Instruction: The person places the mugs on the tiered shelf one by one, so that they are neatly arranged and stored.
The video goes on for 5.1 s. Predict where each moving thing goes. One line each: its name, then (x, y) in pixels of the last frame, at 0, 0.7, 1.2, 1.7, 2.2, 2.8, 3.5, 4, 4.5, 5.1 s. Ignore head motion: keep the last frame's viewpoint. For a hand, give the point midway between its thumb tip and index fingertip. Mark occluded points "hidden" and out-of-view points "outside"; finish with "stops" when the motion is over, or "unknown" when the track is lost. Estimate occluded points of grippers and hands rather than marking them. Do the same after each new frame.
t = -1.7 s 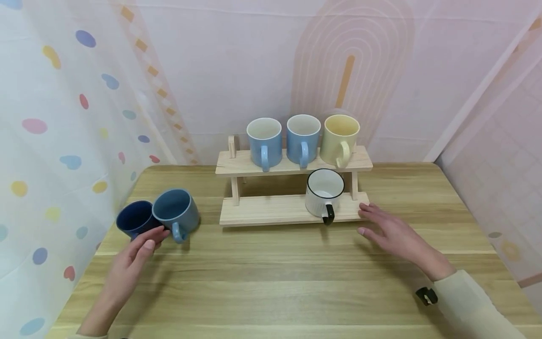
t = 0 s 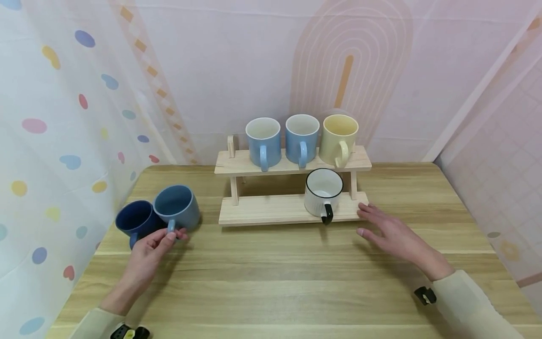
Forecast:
teal-blue mug: (177, 208) (186, 205) (207, 206) (234, 208) (256, 205) (271, 197) (283, 195) (287, 193) stops
left hand: (169, 233) (173, 234) (192, 236) (218, 239) (241, 235) (261, 226) (275, 220) (279, 220) stops

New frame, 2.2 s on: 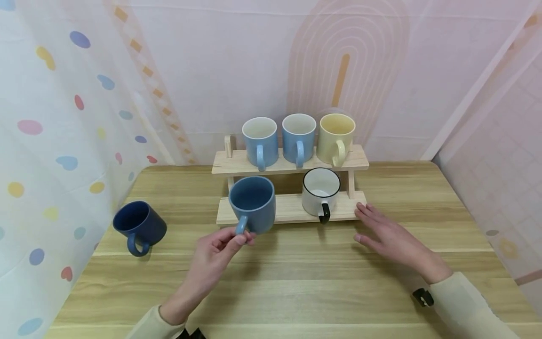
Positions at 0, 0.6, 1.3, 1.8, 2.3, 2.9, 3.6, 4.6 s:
teal-blue mug: (252, 204) (268, 197) (280, 195) (284, 193) stops
left hand: (237, 235) (258, 225) (272, 220) (276, 220) (277, 220) (277, 219) (246, 218) (161, 225)

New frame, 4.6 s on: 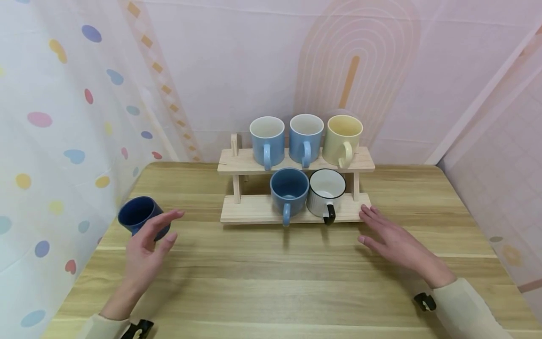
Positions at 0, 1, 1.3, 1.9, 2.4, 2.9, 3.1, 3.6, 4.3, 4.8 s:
dark navy mug: (142, 218) (142, 218) (142, 218) (144, 221) (151, 218) (166, 207) (176, 203) (197, 199) (225, 197) (242, 195)
left hand: (167, 221) (101, 233) (102, 236) (131, 239) (140, 236) (155, 230) (165, 228) (184, 226) (210, 223) (229, 219)

